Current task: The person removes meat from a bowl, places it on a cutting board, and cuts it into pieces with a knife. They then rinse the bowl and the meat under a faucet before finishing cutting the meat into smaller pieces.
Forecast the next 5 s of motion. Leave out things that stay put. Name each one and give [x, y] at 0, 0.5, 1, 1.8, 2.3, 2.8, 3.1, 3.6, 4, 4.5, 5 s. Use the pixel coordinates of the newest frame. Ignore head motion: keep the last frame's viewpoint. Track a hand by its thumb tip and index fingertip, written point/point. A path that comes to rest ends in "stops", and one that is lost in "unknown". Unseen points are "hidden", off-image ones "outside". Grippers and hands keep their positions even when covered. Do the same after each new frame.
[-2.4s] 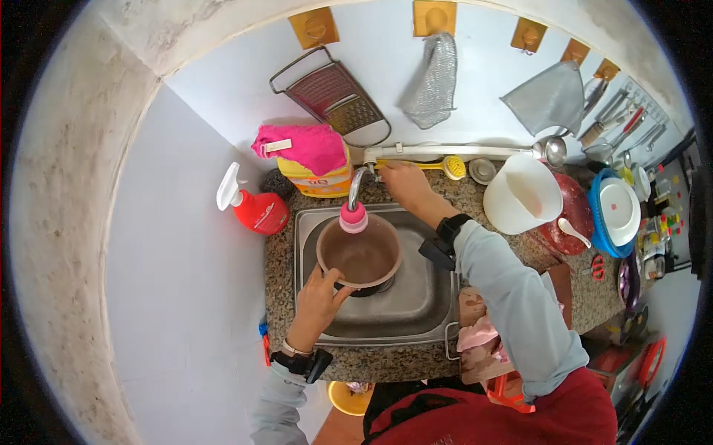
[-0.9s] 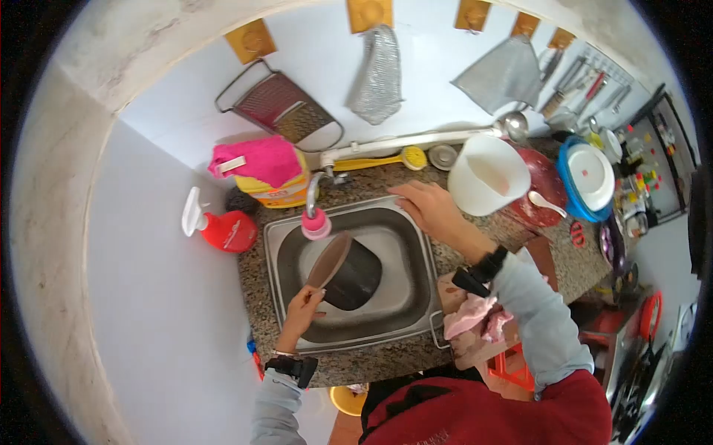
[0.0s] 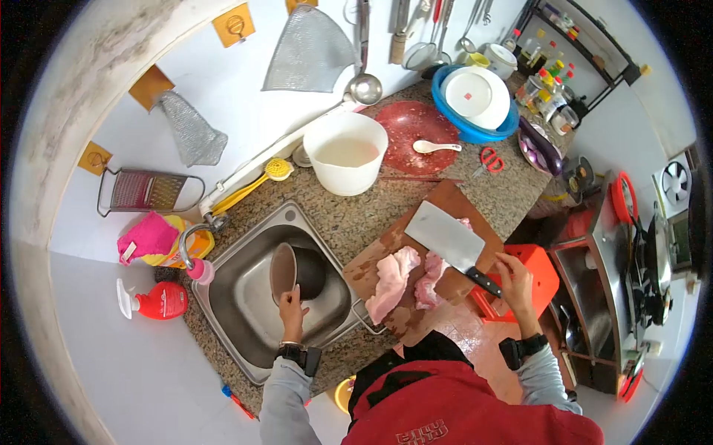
dark pot with tan interior: [296, 273] [303, 277] [305, 276] [305, 276] [305, 276] [305, 276] [304, 275] [260, 296] [223, 292] [211, 276] [213, 284]
cleaver with black handle: [448, 239] [451, 239] [451, 236] [453, 235] [456, 235] [446, 234] [404, 232] stops
pale fatty strip of pork: [391, 284] [391, 284] [394, 272] [308, 276] [308, 276] [308, 276] [308, 276] [268, 296] [227, 294] [216, 282] [219, 289]
dark pink lean strip of pork: [429, 283] [429, 283] [429, 283] [429, 283] [412, 289] [305, 281] [304, 283] [264, 308] [231, 307] [219, 295] [220, 306]
left hand: [296, 287]/[299, 294] [321, 305]/[312, 300] [391, 291]/[379, 279] [369, 276]/[359, 267] [412, 292]/[404, 284] [306, 286]/[295, 278] [290, 288]/[281, 288] [241, 312]/[241, 317] [201, 308]/[203, 316] [187, 291]/[191, 300] [187, 297]/[187, 308]
right hand: [500, 265]/[500, 255] [494, 276]/[494, 267] [486, 264]/[484, 256] [488, 273]/[488, 264] [485, 276]/[487, 258] [472, 277]/[472, 263] [416, 282]/[414, 267] [230, 235]/[222, 226] [236, 233]/[222, 228] [232, 232]/[223, 231] [233, 234]/[228, 233]

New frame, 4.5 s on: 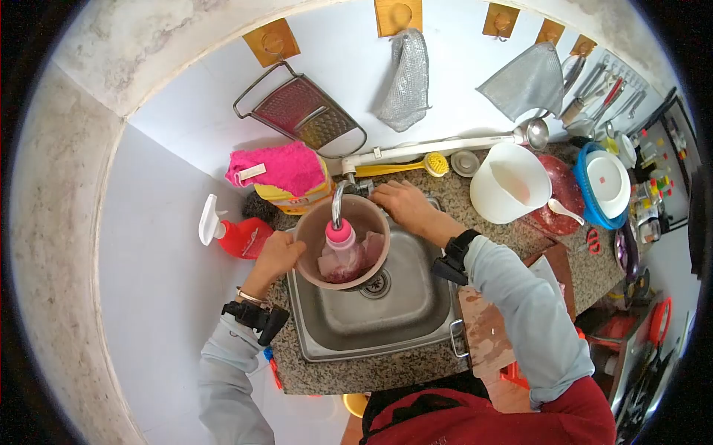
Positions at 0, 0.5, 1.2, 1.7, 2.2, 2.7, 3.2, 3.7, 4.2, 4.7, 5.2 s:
dark pot with tan interior: [342, 243] [340, 251] [334, 255] [339, 263] [372, 284] [378, 296] [374, 305] [381, 301] [374, 301] [381, 299] [384, 304]
pale fatty strip of pork: [355, 254] [355, 262] [350, 265] [350, 269] [371, 288] [380, 290] [376, 315] [383, 311] [390, 294] [389, 295] [376, 282]
dark pink lean strip of pork: [342, 266] [338, 277] [337, 282] [339, 287] [366, 303] [377, 301] [386, 300] [393, 298] [388, 306] [383, 314] hidden
left hand: [302, 246]/[297, 255] [297, 251]/[287, 262] [292, 254]/[292, 263] [298, 263]/[294, 272] [338, 280]/[330, 284] [390, 310]/[397, 289] [381, 297]/[378, 291] [380, 306]/[377, 296] [384, 309]/[387, 288] [388, 300]/[385, 295] [381, 293]/[377, 288]
right hand: [384, 207]/[372, 201] [380, 209]/[374, 205] [379, 208]/[374, 207] [372, 190]/[368, 183] [403, 315]/[399, 308] [408, 319]/[407, 316] [403, 326]/[402, 323] [408, 323]/[404, 320] [400, 324]/[399, 322] [405, 321]/[404, 319] [393, 317]/[391, 305]

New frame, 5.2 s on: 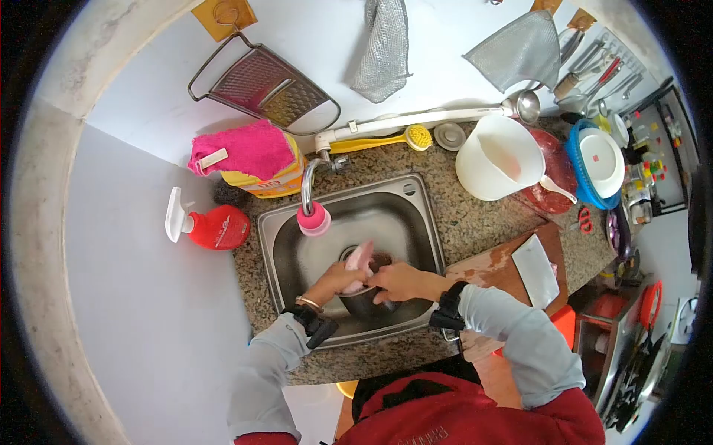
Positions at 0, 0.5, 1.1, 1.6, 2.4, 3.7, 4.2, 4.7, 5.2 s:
dark pot with tan interior: [368, 289] [354, 291] [337, 288] [343, 271] [311, 249] [315, 257] [321, 263] [350, 274] [348, 285]
pale fatty strip of pork: [358, 266] [319, 253] [339, 267] [350, 276] [313, 256] [315, 264] [317, 268] [354, 281] [359, 270]
dark pink lean strip of pork: hidden hidden hidden [339, 260] [297, 240] [300, 248] [306, 250] [347, 256] hidden
left hand: [364, 277]/[360, 271] [323, 242]/[323, 232] [347, 276]/[342, 268] [310, 276]/[304, 271] [272, 255]/[275, 258] [274, 258]/[277, 262] [281, 264]/[284, 262] [318, 272]/[315, 272] [369, 289]/[366, 262]
right hand: [377, 302]/[375, 289] [358, 279]/[361, 276] [363, 320]/[358, 306] [376, 302]/[373, 294] [348, 179]/[348, 177] [352, 184]/[352, 183] [342, 178]/[344, 167] [387, 299]/[384, 295] [382, 308]/[382, 305]

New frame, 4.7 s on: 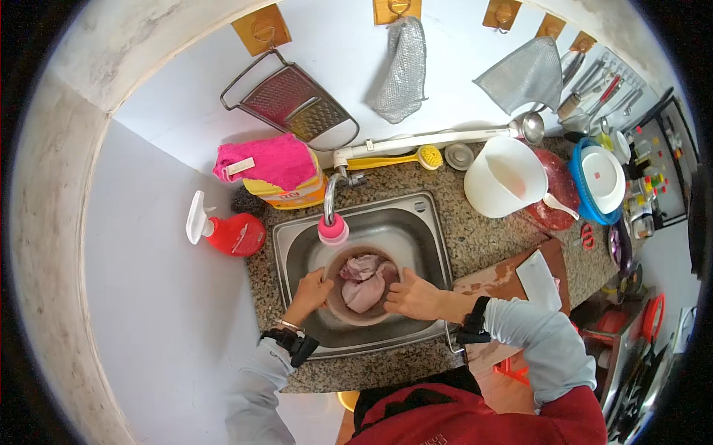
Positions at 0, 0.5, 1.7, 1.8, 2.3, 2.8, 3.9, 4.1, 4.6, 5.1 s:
dark pot with tan interior: [362, 285] [360, 295] [378, 289] [383, 288] [386, 272] [383, 286] [359, 289] [378, 270] [499, 248] [494, 240]
pale fatty strip of pork: [365, 291] [370, 282] [367, 291] [355, 284] [304, 300] [303, 302] [289, 300] [294, 301] [303, 303] [328, 312]
dark pink lean strip of pork: [360, 267] hidden [379, 284] [366, 275] [311, 287] [308, 289] [294, 287] [301, 287] [310, 290] [334, 300]
left hand: [332, 282]/[328, 282] [379, 301]/[376, 275] [374, 290]/[372, 279] [358, 284]/[357, 272] [305, 294]/[304, 286] [301, 297]/[301, 290] [288, 297]/[289, 285] [294, 297]/[294, 284] [301, 298]/[303, 289] [330, 309]/[328, 295]
right hand: [397, 309]/[394, 306] [392, 318]/[392, 315] [401, 313]/[400, 308] [400, 313]/[400, 303] [407, 264]/[404, 268] [407, 280]/[400, 283] [369, 295]/[370, 292] [405, 266]/[396, 270] [489, 293]/[494, 292] [504, 282]/[504, 279]

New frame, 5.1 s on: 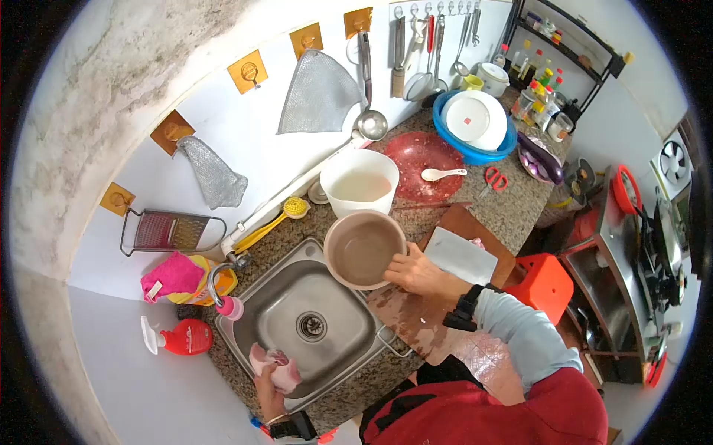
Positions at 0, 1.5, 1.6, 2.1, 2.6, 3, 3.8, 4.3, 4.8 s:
cleaver with black handle: [462, 258] [462, 258] [462, 258] [462, 258] [459, 260] [461, 265] [472, 261] [463, 263] [475, 247]
pale fatty strip of pork: [275, 369] [315, 372] [315, 376] [341, 364] [428, 292] [397, 317] [398, 307] [404, 296] [403, 302]
dark pink lean strip of pork: [277, 358] [321, 357] [321, 361] [355, 351] [439, 311] [413, 300] [429, 286] [433, 285] [450, 275]
left hand: [274, 366]/[270, 356] [318, 366]/[314, 357] [318, 370]/[312, 361] [354, 358]/[342, 350] [435, 303]/[423, 289] [410, 316]/[403, 307] [406, 311]/[394, 305] [445, 295]/[438, 269] [463, 269]/[459, 254]
right hand: [397, 280]/[395, 277] [416, 264]/[412, 263] [409, 264]/[405, 263] [433, 246]/[427, 236] [484, 298]/[484, 277] [497, 292]/[498, 278] [500, 292]/[497, 283] [497, 290]/[495, 281] [510, 268]/[507, 264]

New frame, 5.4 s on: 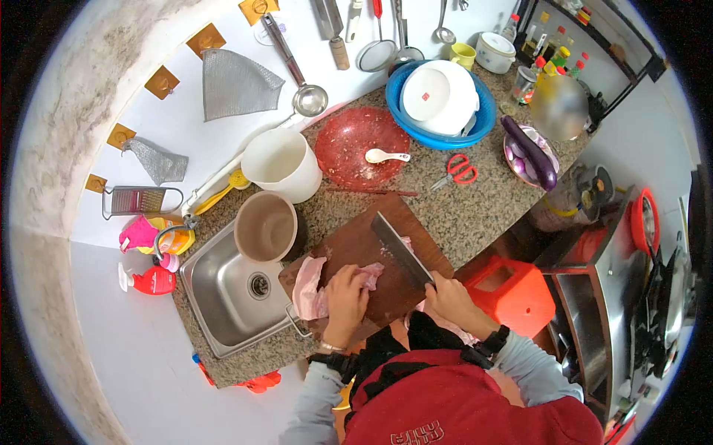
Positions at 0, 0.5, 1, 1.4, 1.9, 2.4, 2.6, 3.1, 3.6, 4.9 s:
cleaver with black handle: [401, 248] [400, 250] [377, 277] [380, 279] [372, 273] [373, 256] [389, 260] [384, 248] [381, 248] [382, 271]
dark pink lean strip of pork: [354, 283] [347, 282] [335, 294] [333, 297] [335, 296] [335, 295] [336, 294] [346, 284] [339, 289] [337, 295]
left hand: [363, 289]/[361, 274] [370, 279]/[361, 262] [371, 280]/[364, 267] [369, 276]/[365, 266] [368, 276]/[363, 263] [372, 282]/[366, 266] [371, 278]/[368, 263] [372, 273]/[371, 266] [371, 275]/[369, 266] [370, 280]/[366, 271]
right hand: [428, 285]/[431, 278] [427, 288]/[428, 280] [418, 312]/[417, 292] [418, 315]/[415, 293] [401, 311]/[403, 291] [402, 291]/[403, 279] [415, 298]/[415, 287] [414, 284]/[415, 275] [406, 287]/[410, 278] [408, 305]/[413, 298]

